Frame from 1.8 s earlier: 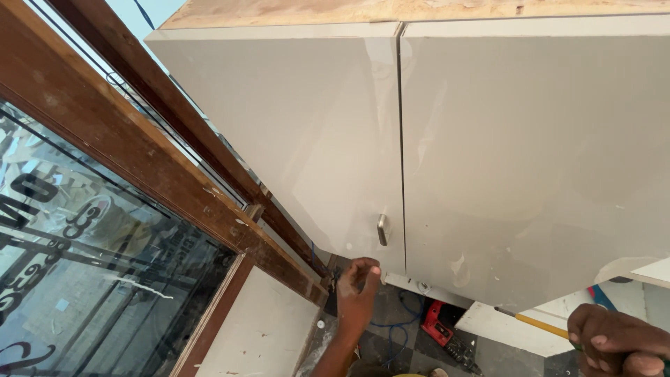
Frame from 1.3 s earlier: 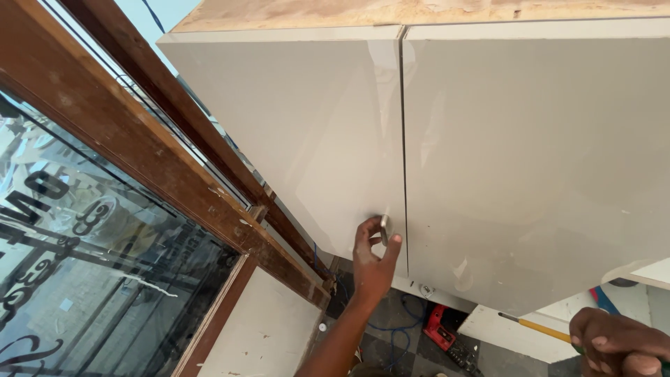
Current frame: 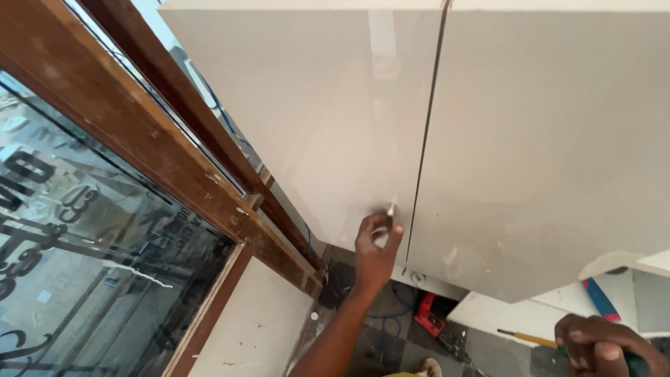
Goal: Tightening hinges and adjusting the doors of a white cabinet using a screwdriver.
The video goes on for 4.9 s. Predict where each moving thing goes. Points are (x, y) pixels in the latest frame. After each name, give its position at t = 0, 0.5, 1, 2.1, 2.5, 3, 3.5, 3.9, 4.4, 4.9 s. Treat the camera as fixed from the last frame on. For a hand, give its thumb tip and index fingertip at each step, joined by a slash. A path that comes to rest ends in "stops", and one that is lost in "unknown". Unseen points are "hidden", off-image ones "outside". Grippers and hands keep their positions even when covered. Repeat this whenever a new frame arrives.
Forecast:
white cabinet door with fitted handle: (325, 120) (234, 192) (185, 200) (321, 161) (187, 200) (327, 157) (321, 110) (320, 89) (310, 150) (310, 150)
green and yellow screwdriver: (565, 349) (601, 365) (593, 353) (535, 337) (565, 333) (511, 330) (479, 363) (487, 374) outside outside
left hand: (395, 221)/(390, 216) (312, 298)/(307, 293) (246, 304)/(242, 292) (357, 264)/(356, 267) (231, 287)/(239, 277) (359, 283)/(364, 282) (398, 226)/(403, 225) (386, 224)/(390, 220) (408, 261)/(395, 252) (441, 288)/(413, 261)
right hand: (604, 339)/(579, 330) (627, 351)/(599, 355) (617, 335)/(592, 339) (541, 324)/(522, 325) (563, 315)/(551, 319) (518, 306)/(508, 312) (488, 341)/(478, 347) (489, 356)/(480, 358) outside (609, 365)/(583, 369)

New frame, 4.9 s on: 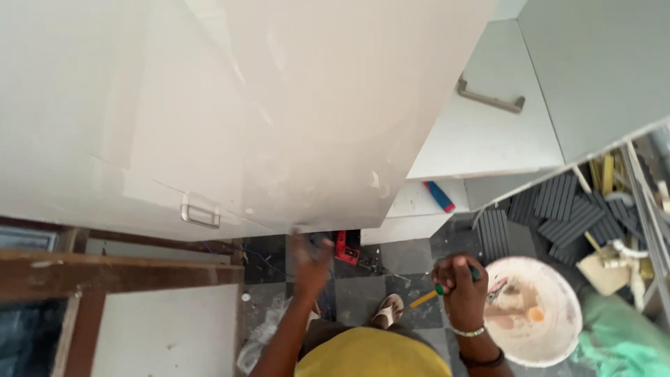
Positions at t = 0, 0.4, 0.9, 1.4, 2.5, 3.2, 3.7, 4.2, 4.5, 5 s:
green and yellow screwdriver: (444, 288) (387, 259) (328, 275) (237, 336) (338, 306) (343, 303) (325, 290) (291, 302) (273, 291) (238, 285)
metal D-shaped cabinet handle: (489, 99) (489, 99) hidden hidden (552, 104) (516, 124) (373, 245) (294, 312) (283, 305) (229, 310)
left hand: (331, 246)/(301, 231) (366, 283)/(367, 282) (324, 286)/(324, 267) (245, 341)/(249, 345) (352, 306)/(348, 312) (356, 301)/(350, 312) (341, 288)/(333, 297) (308, 316)/(309, 305) (285, 302)/(289, 302) (255, 281)/(259, 284)
right hand: (460, 256)/(445, 267) (406, 230)/(400, 238) unknown

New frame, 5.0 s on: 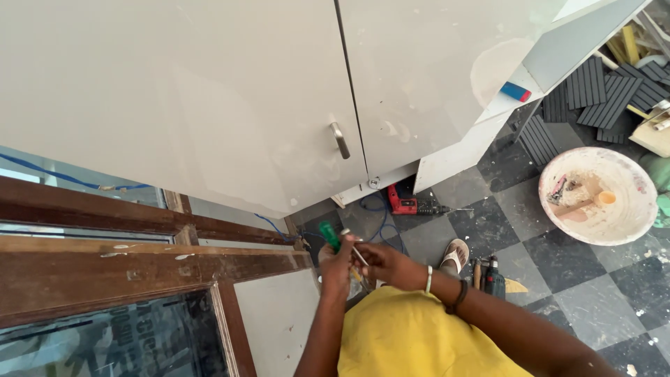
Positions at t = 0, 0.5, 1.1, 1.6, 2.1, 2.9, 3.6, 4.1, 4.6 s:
glossy white cabinet door: (429, 73) (436, 52) (526, 90) (600, 135) (514, 87) (427, 95) (570, 117) (616, 95) (616, 95)
green and yellow screwdriver: (337, 248) (312, 294) (329, 279) (392, 261) (437, 242) (466, 282) (471, 280) (409, 113) hidden
metal D-shaped cabinet handle: (357, 252) (334, 297) (348, 280) (408, 272) (459, 261) (493, 277) (487, 288) (526, 274) (538, 287)
small metal screw: hidden hidden hidden hidden hidden hidden (483, 267) (533, 255) (538, 272)
left hand: (352, 238)/(355, 242) (319, 276)/(325, 281) (343, 267)/(343, 274) (415, 259)/(411, 265) (459, 245)/(453, 244) (490, 294)/(482, 299) (494, 283)/(493, 291) (423, 117)/(432, 108) (422, 89)/(384, 63)
right hand: (366, 267)/(355, 248) (408, 169)/(384, 180) (423, 186)/(411, 192) (459, 247)/(457, 238) (491, 254)/(490, 256) (512, 269)/(496, 273) (497, 271)/(487, 279) (543, 260)/(530, 276) (550, 279)/(537, 290)

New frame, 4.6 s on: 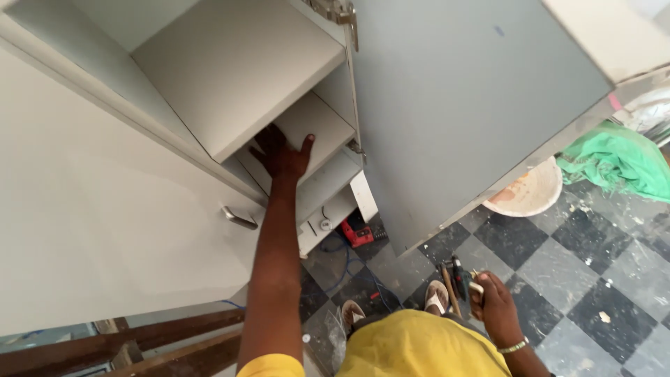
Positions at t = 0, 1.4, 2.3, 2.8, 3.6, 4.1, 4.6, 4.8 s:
glossy white cabinet door: (466, 110) (466, 110) (426, 117) (406, 133) (378, 135) (302, 143) (256, 149) (261, 147)
metal D-shaped cabinet handle: (475, 290) (448, 282) (430, 258) (429, 252) (427, 255) (427, 252) (432, 253) (432, 256)
small metal screw: (473, 272) (398, 244) (395, 235) hidden hidden hidden hidden hidden
left hand: (315, 139)/(273, 124) (398, 250)/(395, 236) (393, 230)/(389, 233) (387, 240)/(385, 238) (395, 245)/(394, 244) (388, 253)/(383, 236) (366, 256)/(364, 239) (362, 255)/(361, 239)
right hand: (482, 278)/(475, 293) (466, 264)/(435, 283) (428, 227)/(417, 228) (426, 231)/(407, 233) (423, 237)/(405, 224) (432, 239)/(408, 217) (434, 244)/(414, 219) (433, 246)/(412, 223)

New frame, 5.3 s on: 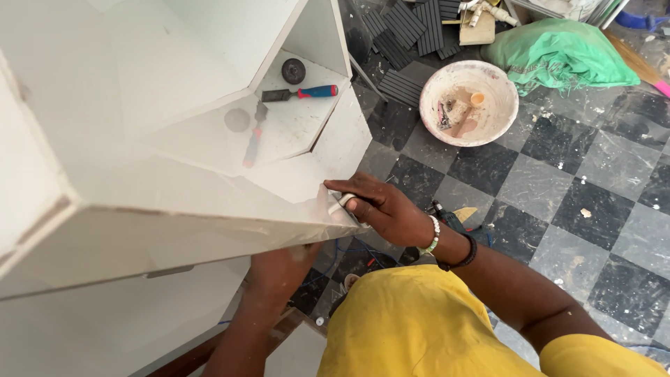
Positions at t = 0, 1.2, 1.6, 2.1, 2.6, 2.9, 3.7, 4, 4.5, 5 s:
glossy white cabinet door: (162, 152) (142, 186) (130, 192) (210, 172) (132, 196) (168, 191) (143, 252) (197, 155) (259, 38) (321, 93)
metal D-shaped cabinet handle: (354, 209) (342, 212) (340, 211) (347, 201) (350, 201) (351, 205) (333, 215) (333, 190) hidden hidden
left hand: (316, 228)/(311, 209) (299, 241)/(294, 219) (304, 235)/(296, 211) (312, 224)/(303, 212) (297, 225)/(289, 213) (295, 239)/(282, 222) (349, 231)/(340, 235) (347, 212)/(327, 208) (355, 202)/(326, 195) (351, 219)/(328, 195)
right hand: (348, 204)/(328, 184) (339, 213)/(318, 190) (337, 212)/(318, 189) (350, 209)/(333, 187) (355, 210)/(347, 194) (357, 216)/(346, 197) (329, 151)/(323, 146) (229, 6)/outside outside unknown

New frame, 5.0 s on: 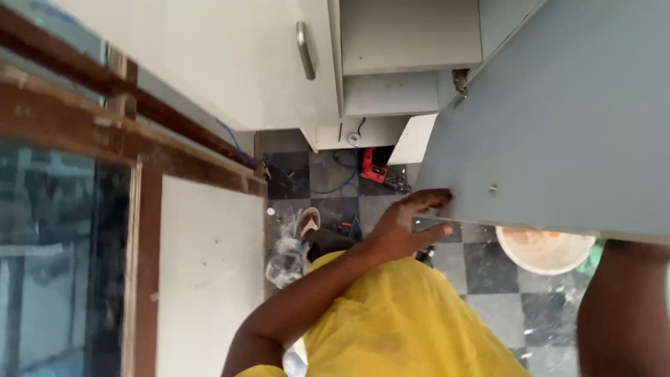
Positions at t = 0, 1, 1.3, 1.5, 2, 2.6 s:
glossy white cabinet door: (560, 131) (599, 180) (596, 169) (576, 149) (491, 62) (462, 54)
left hand: (451, 229)/(448, 193) (444, 203)/(451, 195) (452, 203)/(457, 195) (453, 203)/(458, 194) (442, 196)/(443, 198) (433, 195)/(433, 181)

